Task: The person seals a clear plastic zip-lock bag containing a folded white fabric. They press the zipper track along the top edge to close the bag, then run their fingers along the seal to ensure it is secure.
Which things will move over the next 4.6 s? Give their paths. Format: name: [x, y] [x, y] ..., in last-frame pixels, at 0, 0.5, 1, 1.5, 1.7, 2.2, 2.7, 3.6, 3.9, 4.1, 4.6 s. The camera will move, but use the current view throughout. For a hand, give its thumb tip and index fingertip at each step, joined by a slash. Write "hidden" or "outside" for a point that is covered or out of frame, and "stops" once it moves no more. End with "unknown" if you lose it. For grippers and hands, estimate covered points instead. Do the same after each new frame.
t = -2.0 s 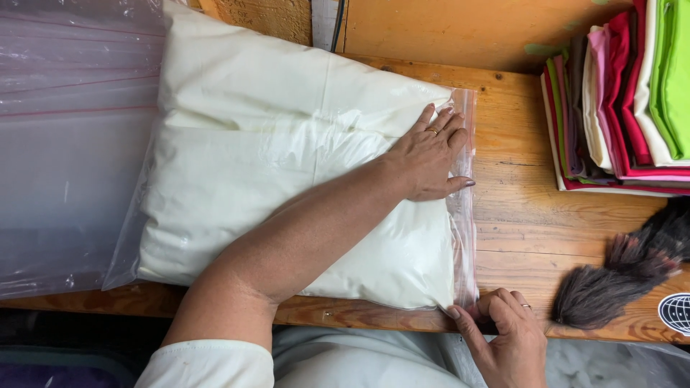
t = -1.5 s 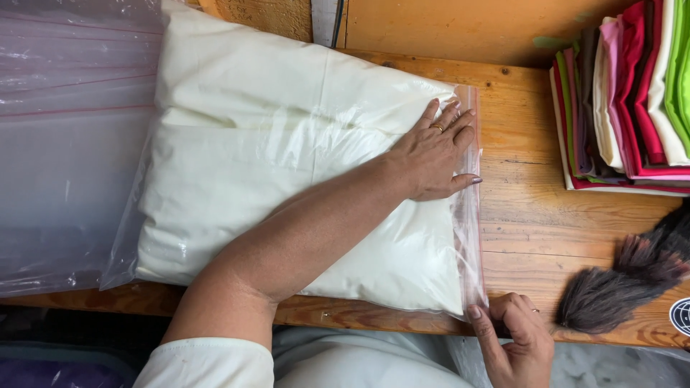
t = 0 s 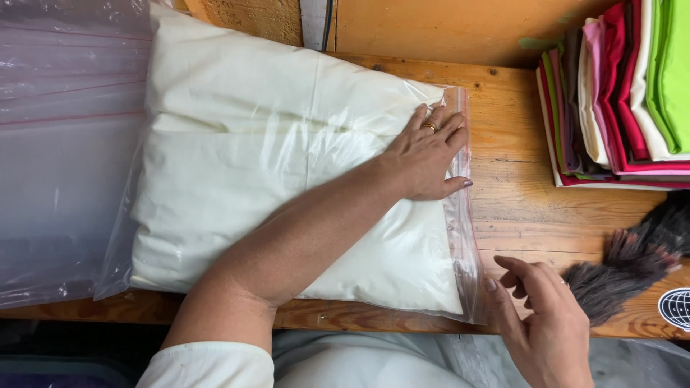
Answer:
left hand: [469, 183]/[469, 126] [470, 179]/[468, 126] [461, 161]/[463, 129] [467, 164]/[460, 123] [466, 165]/[463, 122] [464, 172]/[462, 122] [457, 169]/[459, 105] [458, 171]/[466, 98] [462, 176]/[462, 101] [460, 201]/[463, 106] [499, 150]/[463, 113]
right hand: [493, 283]/[497, 264] [469, 261]/[477, 269] [471, 267]/[479, 275] [466, 268]/[476, 273] [469, 267]/[477, 275] [503, 204]/[470, 158] [494, 190]/[460, 154] [487, 156]/[459, 140] [498, 184]/[461, 151] [488, 210]/[460, 169] [501, 248]/[463, 211]

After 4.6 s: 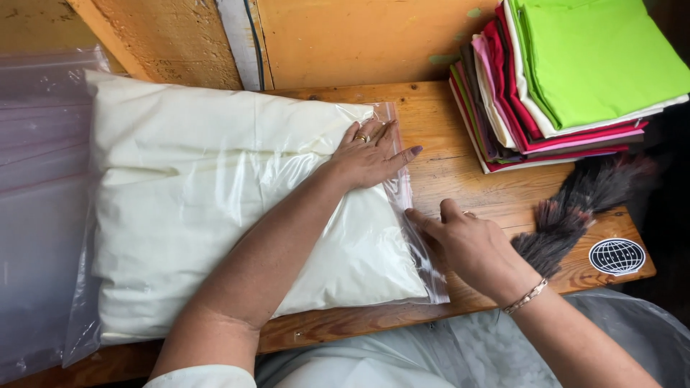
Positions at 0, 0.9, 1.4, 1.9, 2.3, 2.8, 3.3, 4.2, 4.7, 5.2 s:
left hand: [424, 150]/[393, 124] [413, 152]/[399, 131] [404, 155]/[398, 125] [406, 152]/[396, 121] [408, 138]/[397, 119] [422, 130]/[410, 113] [410, 125]/[419, 114] [417, 125]/[416, 111] [416, 156]/[392, 171] [414, 193]/[401, 159]
right hand: [447, 235]/[410, 209] [445, 248]/[406, 216] [432, 252]/[446, 282] [425, 245]/[429, 251] [413, 190]/[411, 206] [406, 172]/[412, 175] [406, 134]/[411, 134] [404, 140]/[408, 154] [415, 235]/[416, 247] [430, 284]/[438, 291]

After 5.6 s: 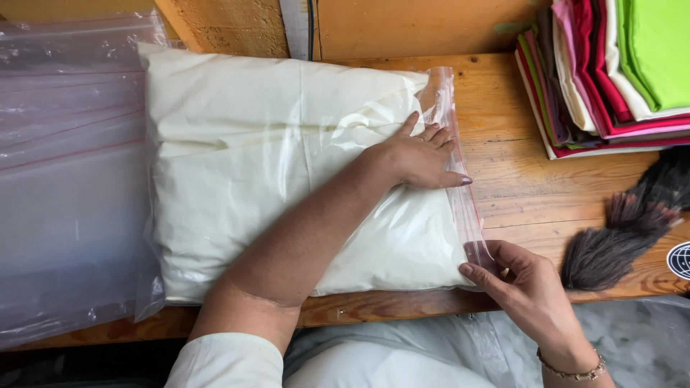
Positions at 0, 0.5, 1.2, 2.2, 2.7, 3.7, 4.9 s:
left hand: [469, 178]/[454, 140] [459, 171]/[457, 141] [454, 178]/[457, 142] [461, 180]/[456, 141] [458, 191]/[455, 143] [465, 189]/[452, 147] [460, 175]/[450, 152]
right hand: [463, 267]/[463, 253] [464, 260]/[453, 256] [487, 269]/[485, 262] [478, 274]/[483, 262] [479, 276]/[482, 259] [476, 287]/[473, 259] [482, 244]/[460, 209]

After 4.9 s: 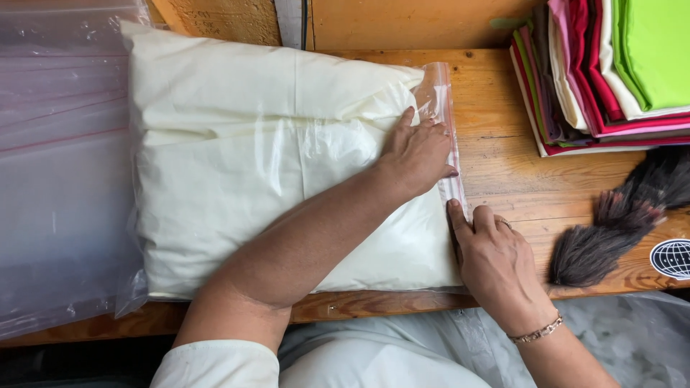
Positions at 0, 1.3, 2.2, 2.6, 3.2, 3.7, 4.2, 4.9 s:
left hand: [452, 171]/[442, 147] [463, 147]/[441, 155] [455, 152]/[439, 158] [454, 146]/[445, 148] [440, 169]/[459, 186] [440, 166]/[450, 181] [442, 183]/[444, 184] [452, 174]/[457, 184]
right hand: [473, 240]/[451, 204] [479, 207]/[456, 194] [493, 219]/[493, 206] [461, 196]/[470, 185] [466, 246]/[472, 258] [616, 272]/[662, 249] [459, 234]/[471, 230] [478, 227]/[489, 237]

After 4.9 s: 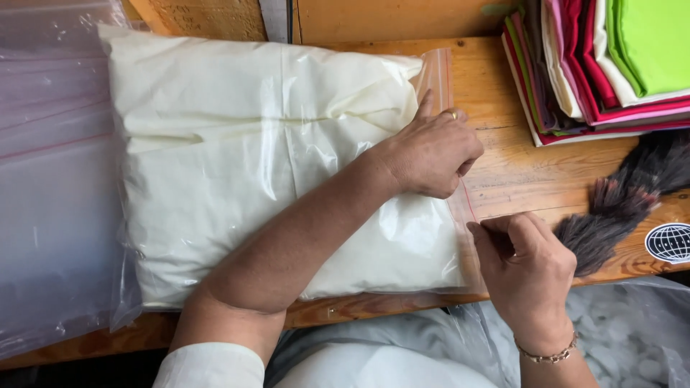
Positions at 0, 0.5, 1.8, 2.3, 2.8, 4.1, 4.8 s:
left hand: [448, 169]/[454, 178] [433, 175]/[445, 183] [441, 176]/[444, 180] [439, 178]/[443, 182] [440, 183]/[445, 188] [443, 178]/[441, 184] [442, 185]/[443, 190]
right hand: [476, 223]/[488, 232] [461, 241]/[472, 225] [453, 212]/[460, 211] [441, 204]/[439, 207] [443, 202]/[441, 205] [455, 209]/[460, 210] [459, 221]/[458, 229]

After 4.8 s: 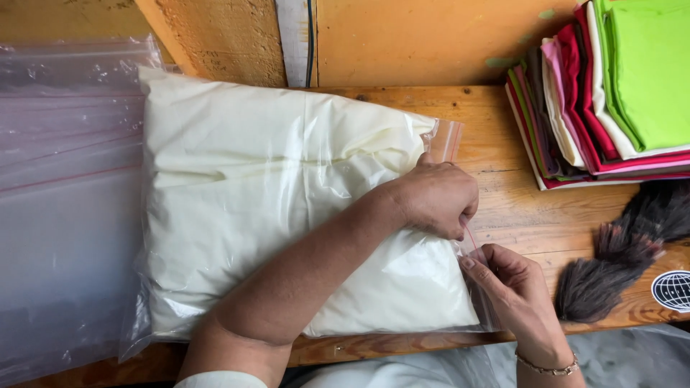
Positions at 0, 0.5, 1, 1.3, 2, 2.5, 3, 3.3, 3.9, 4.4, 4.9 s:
left hand: [451, 226]/[452, 231] [449, 224]/[442, 228] [455, 235]/[454, 237] [457, 234]/[454, 232] [445, 227]/[446, 233] [452, 229]/[453, 236] [454, 229]/[456, 235] [455, 233]/[454, 233] [457, 241]/[451, 236] [448, 234]/[443, 231] [451, 236]/[441, 227]
right hand: [467, 262]/[465, 270] [468, 261]/[460, 255] [458, 245]/[459, 250] [453, 245]/[456, 249] [461, 257]/[462, 267] [456, 244]/[459, 247] [453, 244]/[460, 248] [460, 247]/[467, 251] [461, 268]/[484, 289] [468, 281]/[474, 296] [478, 299]/[490, 320]

